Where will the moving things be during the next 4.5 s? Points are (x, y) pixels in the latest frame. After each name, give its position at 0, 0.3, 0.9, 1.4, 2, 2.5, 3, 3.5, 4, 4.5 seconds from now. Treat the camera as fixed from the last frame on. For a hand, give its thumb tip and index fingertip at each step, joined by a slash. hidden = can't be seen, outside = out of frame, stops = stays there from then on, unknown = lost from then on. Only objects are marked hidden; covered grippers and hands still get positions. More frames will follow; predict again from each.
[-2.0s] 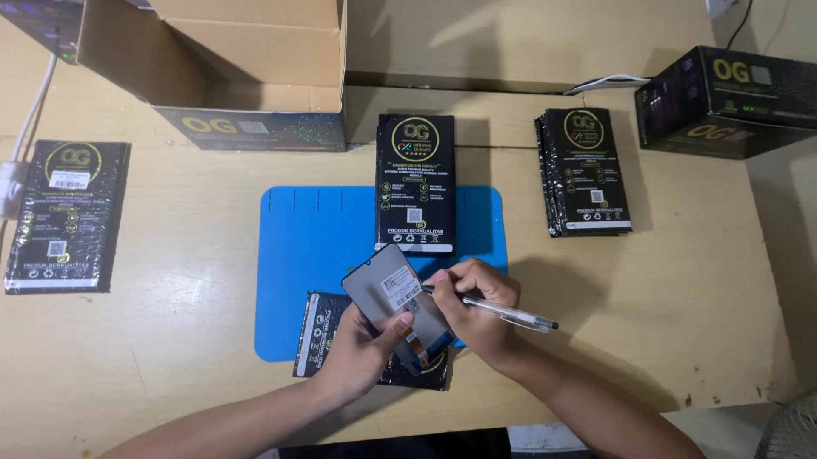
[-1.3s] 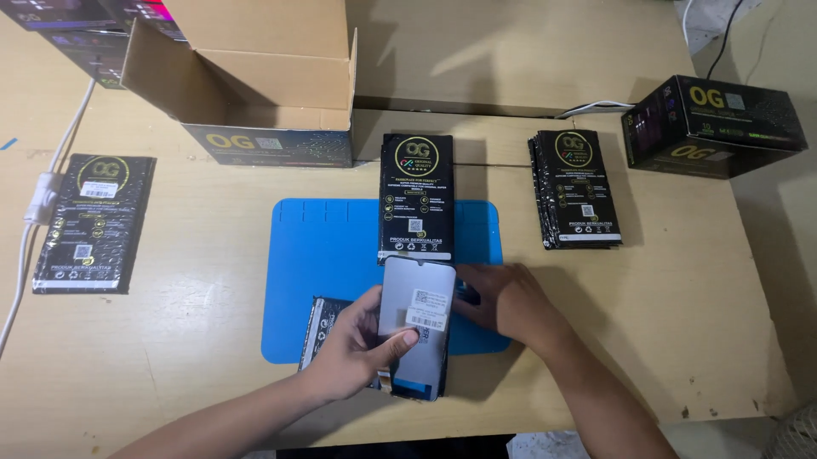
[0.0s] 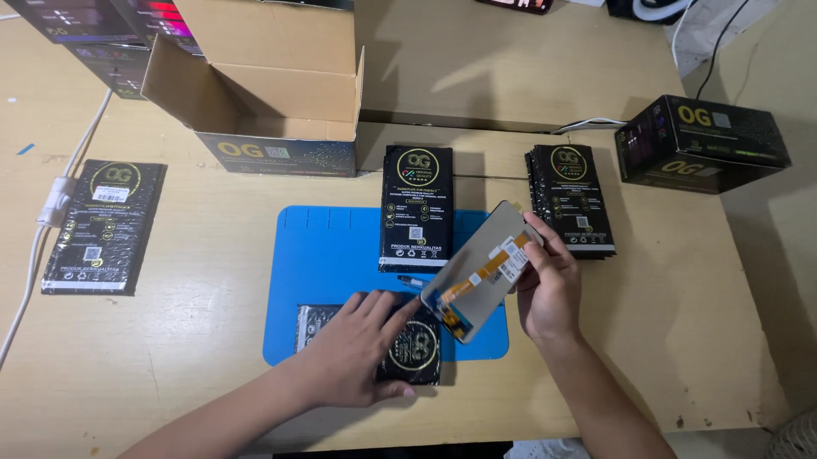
phone screen with silver back and orange flex cable: (480, 272) (487, 238) (474, 248) (485, 247) (482, 249) (485, 251) (460, 263) hidden hidden hidden
black OG bubble pouch: (373, 343) (369, 317) (364, 316) (364, 312) (365, 321) (365, 322) (364, 317) (371, 322) (405, 291) (587, 185)
left hand: (420, 396)/(419, 301) (417, 358)/(383, 250) (413, 348)/(376, 249) (412, 345)/(372, 249) (374, 292)/(369, 279) (372, 293)/(380, 275) (378, 293)/(373, 255) (378, 280)/(380, 271) (381, 298)/(384, 274) (379, 293)/(385, 274)
right hand: (531, 244)/(530, 214) (538, 237)/(549, 213) (525, 250)/(545, 219) (538, 250)/(559, 219) (536, 251)/(556, 219) (539, 253)/(561, 224) (498, 267)/(513, 237) (424, 321)/(413, 287) (430, 324)/(438, 254) (617, 208)/(627, 170)

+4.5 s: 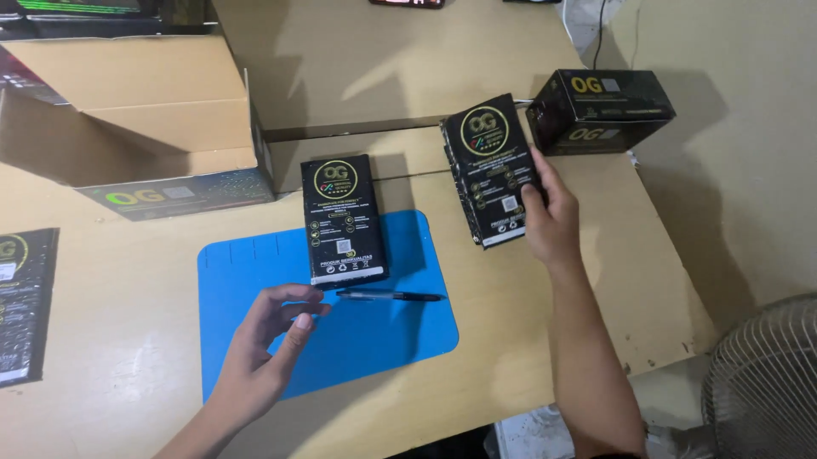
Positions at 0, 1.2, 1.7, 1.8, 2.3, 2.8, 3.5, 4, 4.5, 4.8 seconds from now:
black OG bubble pouch: (493, 170) (481, 185) stops
black OG bubble pouch: (342, 219) (366, 223) (290, 321) (291, 321) (346, 327) (335, 332) (339, 332) (342, 328) (332, 349) (319, 368)
black phone screen with OG printed film: hidden hidden hidden hidden hidden hidden hidden (396, 284) (467, 237) (368, 275)
left hand: (308, 317)/(313, 296) (317, 324)/(320, 306) (319, 387)/(244, 270) (334, 363)/(253, 266) (355, 368)/(332, 285) (349, 364)/(336, 290) (353, 371)/(349, 292) (360, 364)/(333, 282) (353, 394)/(348, 305) (311, 329)/(334, 301)
right hand: (528, 185)/(530, 148) (411, 248)/(408, 228) (337, 406)/(320, 357) (345, 423)/(322, 356) (412, 297)/(398, 279) (402, 306)/(392, 295) (401, 315)/(397, 314) (411, 282)/(411, 287) (527, 202)/(516, 184) (434, 248)/(430, 246)

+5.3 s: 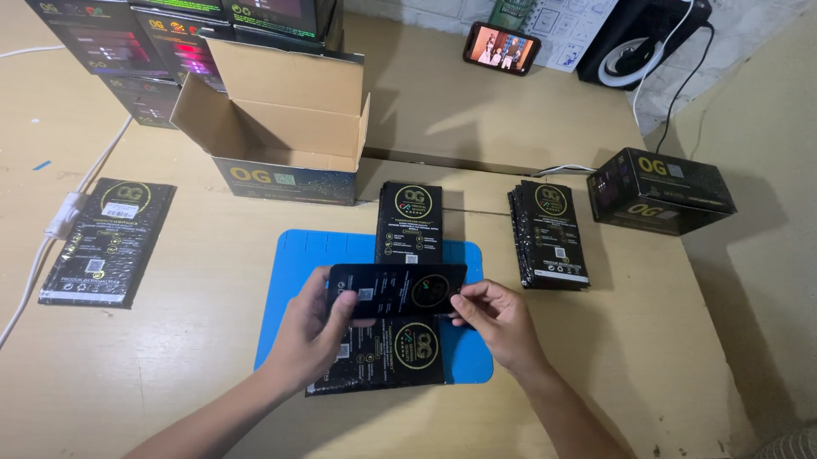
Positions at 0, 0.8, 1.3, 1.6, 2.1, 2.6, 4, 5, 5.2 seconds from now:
black phone screen with OG printed film: (397, 291) (399, 296) (401, 295) (396, 285) (405, 299) (402, 308) (389, 305) stops
left hand: (353, 295)/(358, 286) (376, 313)/(379, 304) (368, 313)/(374, 308) (371, 314)/(381, 295) (376, 331)/(386, 312) (364, 331)/(372, 317) (360, 330)/(383, 296) (362, 329)/(386, 289) (371, 312)/(392, 281)
right hand: (456, 302)/(457, 300) (457, 301)/(471, 311) (437, 364)/(459, 369) (457, 336)/(469, 344) (473, 323)/(480, 325) (470, 349)/(475, 347) (454, 344)/(462, 345) (454, 344)/(464, 342) (459, 334)/(470, 334)

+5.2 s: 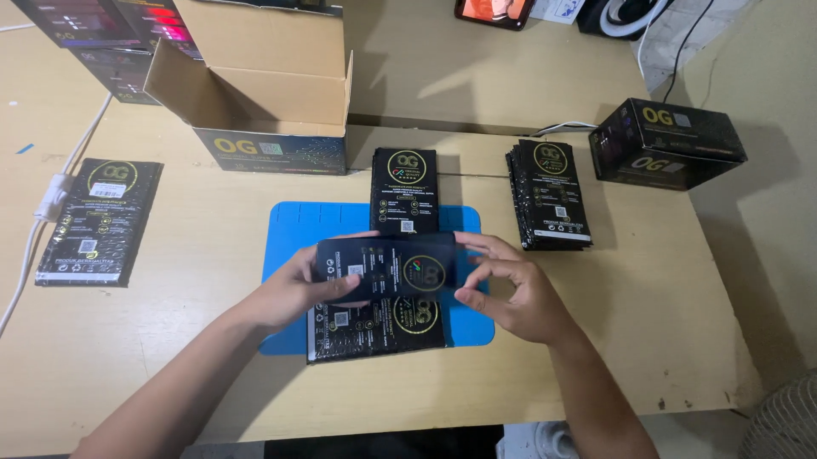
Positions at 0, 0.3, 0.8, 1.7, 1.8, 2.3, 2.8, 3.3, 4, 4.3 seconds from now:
black phone screen with OG printed film: (386, 266) (394, 285) stops
left hand: (364, 279)/(385, 247) (367, 292)/(384, 287) (351, 260)/(375, 286) (361, 248)/(377, 261) (360, 249)/(376, 262) (357, 245)/(370, 254) (357, 248)/(370, 252) (359, 251)/(374, 253) (358, 253)/(371, 262) (354, 256)/(366, 265)
right hand: (455, 298)/(467, 297) (461, 274)/(477, 287) (470, 257)/(473, 271) (463, 270)/(471, 284) (463, 268)/(469, 283) (462, 282)/(471, 293) (466, 275)/(473, 288) (462, 271)/(471, 287) (463, 263)/(468, 277) (465, 262)/(468, 275)

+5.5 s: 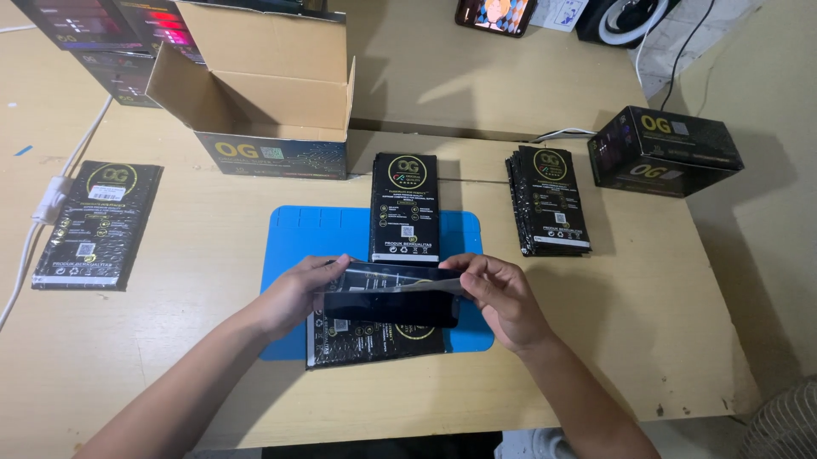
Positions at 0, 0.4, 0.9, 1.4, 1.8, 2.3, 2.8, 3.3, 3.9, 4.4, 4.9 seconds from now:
black phone screen with OG printed film: (392, 295) (394, 293) (394, 285) (400, 276) (402, 267) (395, 253) (416, 264) (421, 267) (418, 265) (415, 261) (420, 280)
left hand: (362, 252)/(364, 262) (355, 254)/(356, 262) (347, 269)/(365, 278) (355, 257)/(376, 271) (345, 254)/(369, 265) (344, 255)/(380, 273) (378, 272)/(403, 248) (374, 288)/(396, 263) (378, 273)/(407, 251) (357, 276)/(384, 258) (406, 313)/(405, 288)
right hand: (462, 275)/(471, 291) (464, 272)/(470, 286) (471, 267)/(475, 279) (476, 268)/(482, 279) (473, 257)/(474, 269) (446, 273)/(457, 254) (391, 304)/(444, 237) (391, 299)/(446, 236) (453, 253)/(532, 194) (459, 258)/(458, 230) (438, 276)/(443, 249)

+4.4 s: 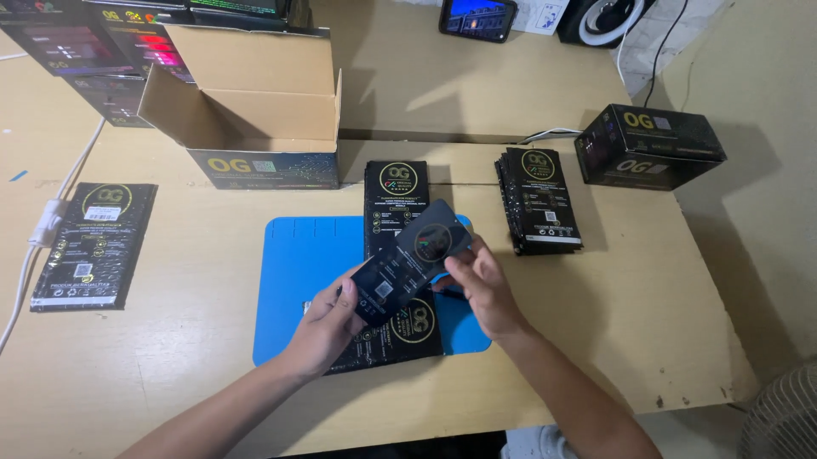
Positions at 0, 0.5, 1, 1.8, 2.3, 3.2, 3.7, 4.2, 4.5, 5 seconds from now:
black phone screen with OG printed film: (407, 264) (412, 283) (409, 291) (401, 304) (395, 314) (386, 329) (390, 321) (391, 328) (382, 337) (383, 339)
left hand: (350, 282)/(376, 262) (399, 315)/(398, 291) (365, 296)/(378, 317) (400, 322)/(400, 321) (384, 310)/(372, 349) (379, 302)/(382, 339) (396, 309)/(394, 333) (364, 270)/(398, 312) (388, 294)/(387, 310) (380, 294)/(393, 299)
right hand: (449, 259)/(448, 231) (430, 278)/(434, 251) (432, 287)/(432, 256) (415, 302)/(416, 269) (413, 311)/(409, 280) (405, 324)/(396, 281) (409, 316)/(405, 271) (410, 322)/(401, 280) (399, 332)/(389, 287) (402, 333)/(389, 298)

